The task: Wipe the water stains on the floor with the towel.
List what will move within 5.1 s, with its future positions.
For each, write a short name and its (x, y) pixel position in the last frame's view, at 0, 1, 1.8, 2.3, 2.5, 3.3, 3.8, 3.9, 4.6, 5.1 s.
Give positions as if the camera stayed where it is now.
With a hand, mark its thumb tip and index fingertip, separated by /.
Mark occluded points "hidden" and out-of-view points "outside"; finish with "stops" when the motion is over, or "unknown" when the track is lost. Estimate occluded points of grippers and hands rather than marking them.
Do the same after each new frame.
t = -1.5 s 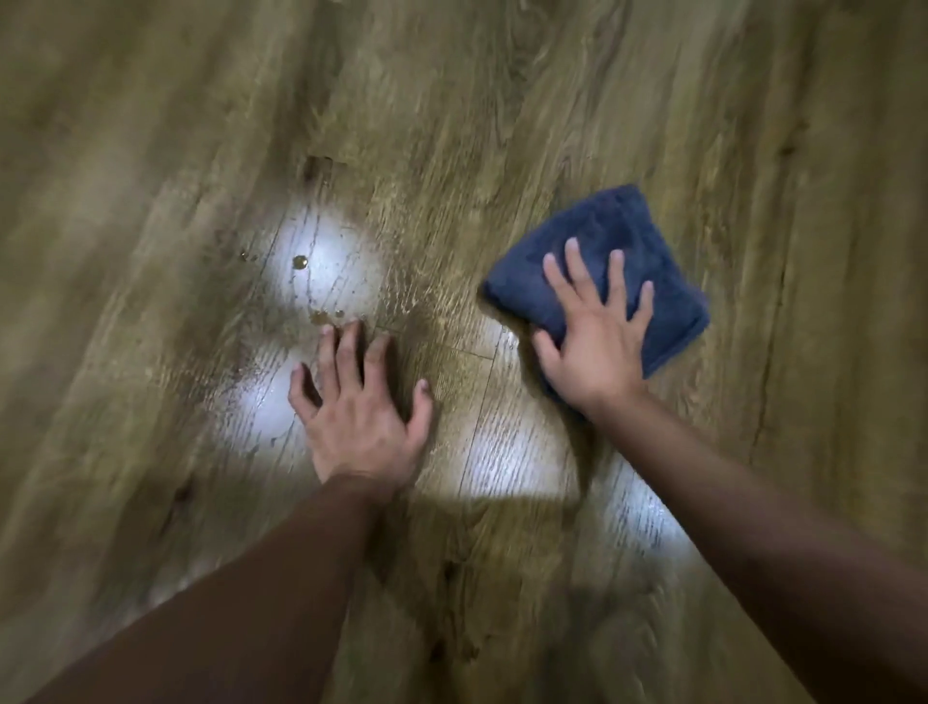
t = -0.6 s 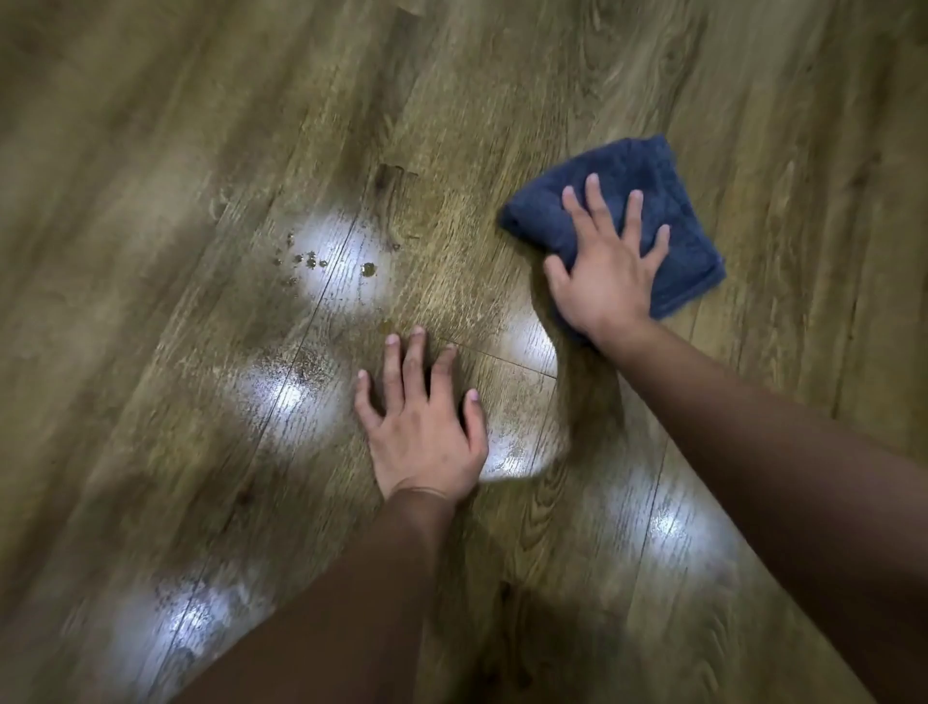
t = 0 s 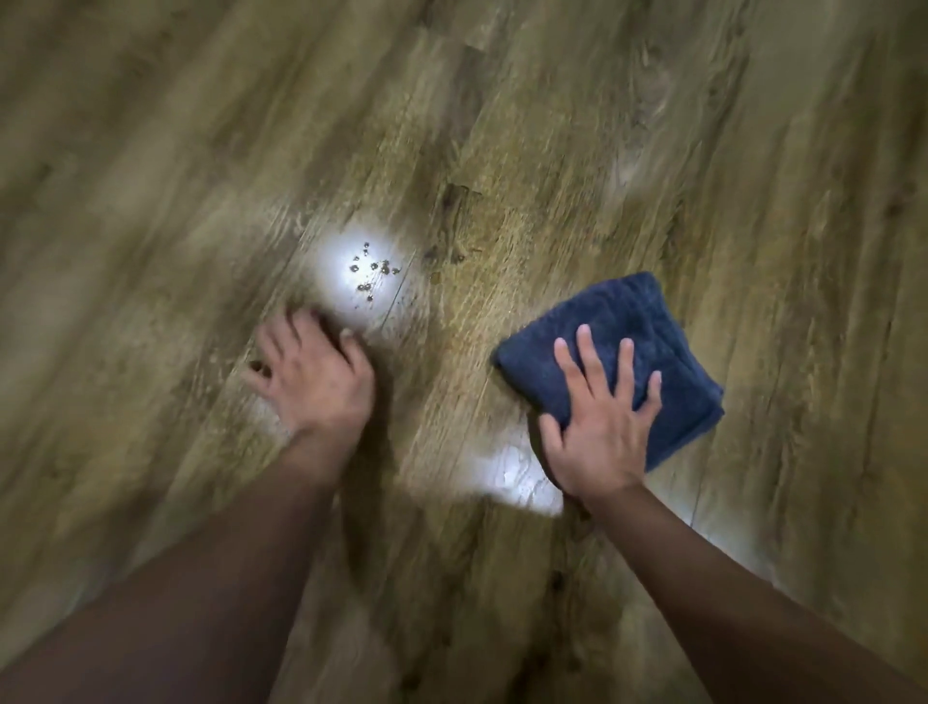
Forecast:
dark blue towel: (609, 375) (353, 212) (489, 360) (433, 278) (465, 404) (328, 347) (208, 286) (244, 320) (360, 421) (220, 381)
left hand: (342, 338)/(307, 326) (316, 350)/(286, 326) (310, 349)/(285, 324) (312, 351)/(285, 320) (310, 351)/(287, 327) (118, 417)/(91, 396) (119, 418)/(94, 397) (119, 417)/(93, 396) (86, 649)/(55, 624) (79, 649)/(48, 622)
right hand: (544, 417)/(561, 348) (300, 265)/(299, 198) (418, 401)/(439, 329) (376, 327)/(380, 256) (417, 473)/(416, 393) (267, 408)/(264, 326) (166, 352)/(140, 278) (199, 393)/(179, 314) (325, 498)/(315, 415) (142, 430)/(140, 352)

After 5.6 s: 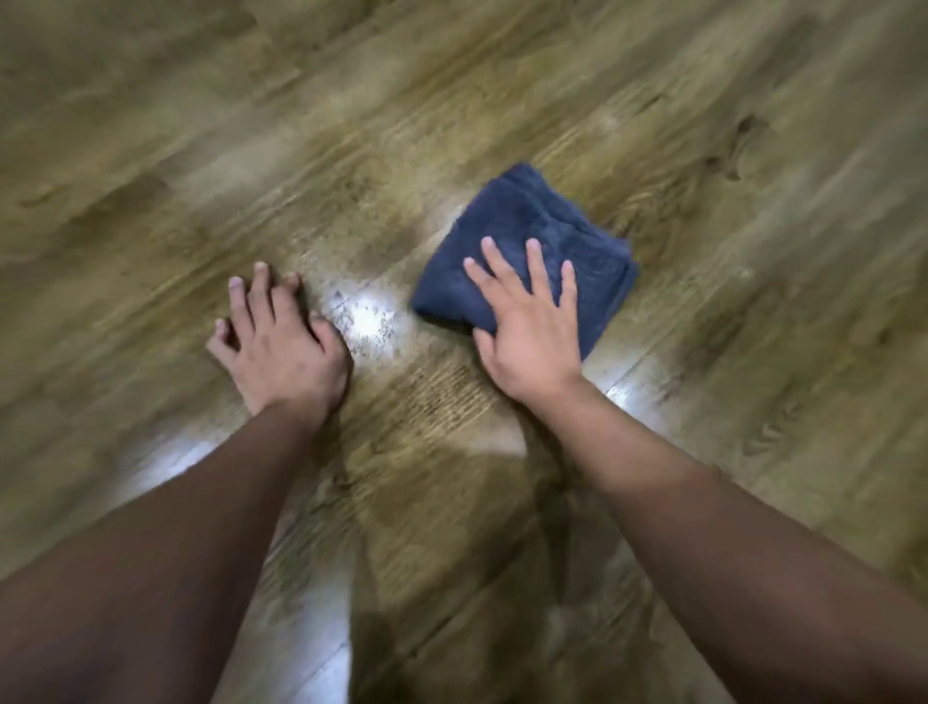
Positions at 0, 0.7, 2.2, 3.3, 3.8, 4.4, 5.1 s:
dark blue towel: (526, 269) (529, 377) (561, 668) (787, 610) outside outside outside
left hand: (314, 320)/(291, 289) (355, 539)/(367, 498) (397, 591)/(396, 537) (577, 703)/(589, 650) outside/(671, 670) outside outside
right hand: (479, 333)/(476, 262) (462, 411)/(476, 343) outside/(496, 664) (727, 632)/(751, 563) outside outside outside

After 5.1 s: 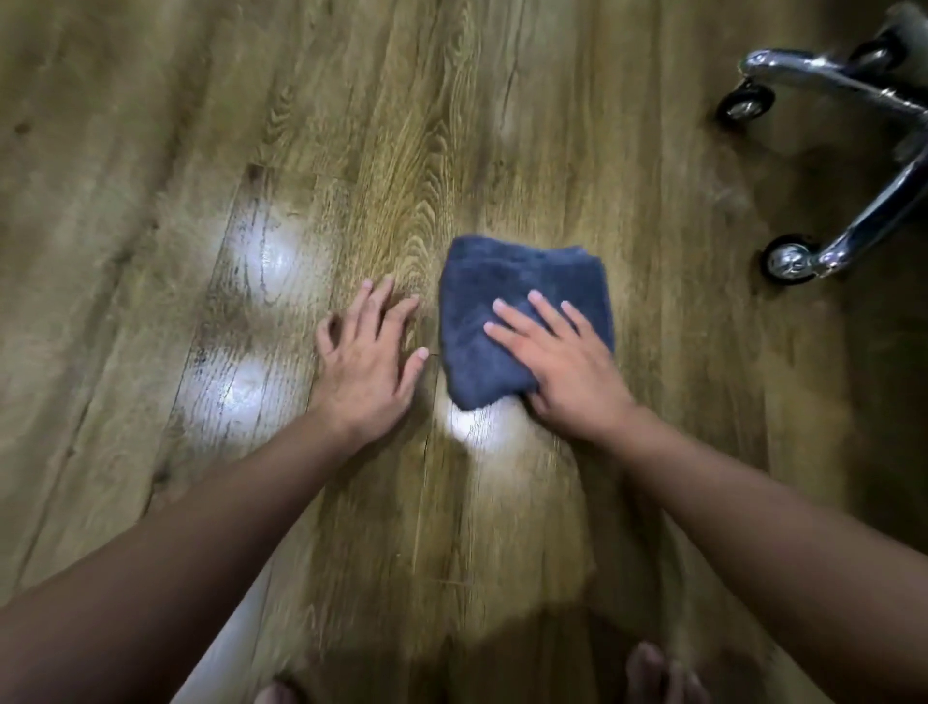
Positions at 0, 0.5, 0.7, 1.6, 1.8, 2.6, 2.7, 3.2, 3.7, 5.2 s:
dark blue towel: (523, 319) (528, 306) (477, 419) (339, 268) (330, 294) (307, 245) (344, 249) (386, 125) (299, 272) outside
left hand: (418, 348)/(407, 299) (392, 333)/(378, 285) (340, 289)/(325, 247) (172, 273)/(162, 255) (173, 282)/(165, 263) (173, 280)/(166, 260) (173, 280)/(167, 263) (177, 282)/(166, 267) (130, 270)/(63, 217) (101, 285)/outside
right hand: (526, 385)/(496, 325) (512, 381)/(489, 323) (498, 513)/(442, 449) (331, 358)/(287, 292) (332, 378)/(280, 312) (315, 321)/(267, 270) (371, 322)/(318, 268) (343, 169)/(333, 108) (302, 353)/(262, 271) outside

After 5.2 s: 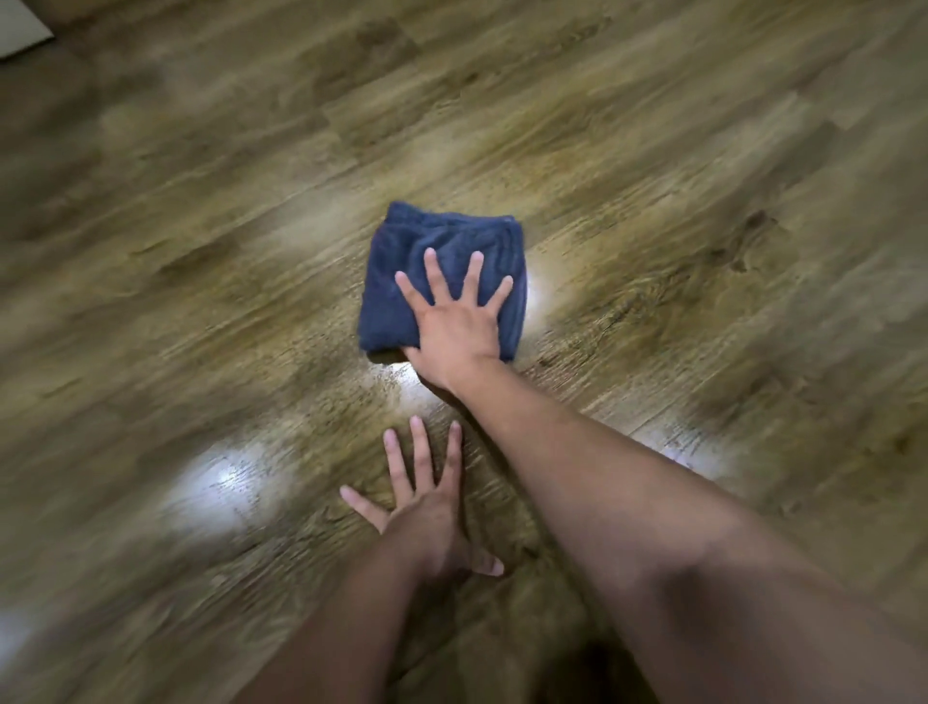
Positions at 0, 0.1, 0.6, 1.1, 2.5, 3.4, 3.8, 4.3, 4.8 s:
dark blue towel: (444, 284) (435, 299) (674, 280) (656, 324) (425, 480) (608, 477) (312, 619) outside (705, 532)
left hand: (504, 587)/(455, 429) (505, 585)/(455, 428) (510, 581)/(460, 425) (430, 498)/(415, 454) (230, 597)/(211, 574) (187, 648)/(155, 625) (93, 643)/(114, 626) (239, 592)/(212, 570) (395, 567)/(335, 519)
right hand: (400, 346)/(403, 270) (403, 362)/(394, 293) (659, 344)/(663, 278) (597, 371)/(624, 309) (477, 555)/(420, 491) (530, 517)/(566, 456) outside/(273, 636) outside (754, 641)/(705, 537)

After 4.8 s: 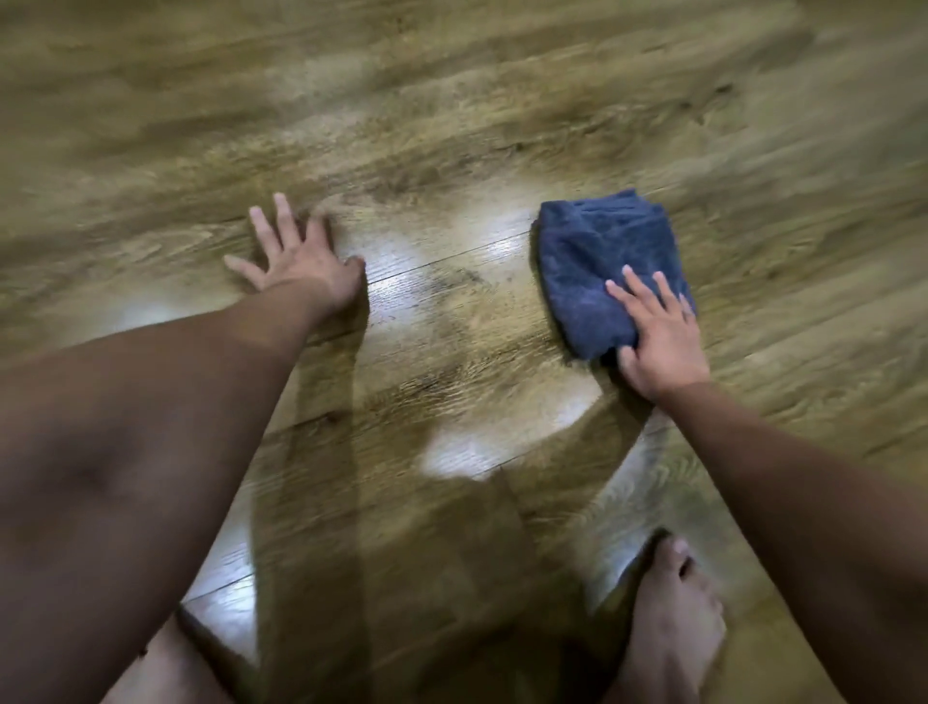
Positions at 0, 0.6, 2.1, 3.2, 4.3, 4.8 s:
dark blue towel: (610, 273) (464, 306) (526, 275) (376, 379) (396, 372) (680, 329)
left hand: (361, 256)/(318, 211) (239, 263)/(185, 238) (311, 240)/(286, 232) (309, 228)/(289, 210) (264, 255)/(244, 239) (353, 233)/(339, 217)
right hand: (623, 352)/(609, 285) (405, 371)/(419, 315) (489, 273)/(510, 228) (348, 385)/(374, 374) (336, 395)/(326, 321) (656, 314)/(702, 283)

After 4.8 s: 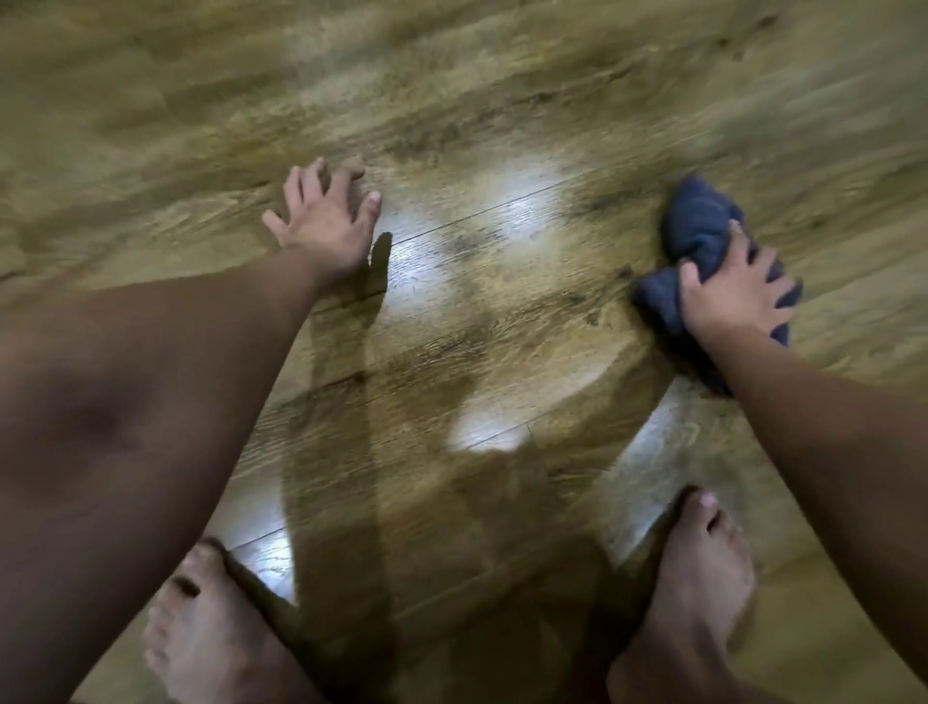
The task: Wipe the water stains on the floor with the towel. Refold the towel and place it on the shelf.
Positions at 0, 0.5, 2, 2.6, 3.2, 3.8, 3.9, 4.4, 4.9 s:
dark blue towel: (713, 283) (556, 325) (409, 218) outside hidden hidden hidden hidden hidden
left hand: (374, 193)/(359, 179) (439, 251)/(432, 206) (398, 210)/(379, 197) outside unknown
right hand: (688, 268)/(738, 233) (503, 329)/(543, 268) (414, 272)/(442, 196) outside unknown

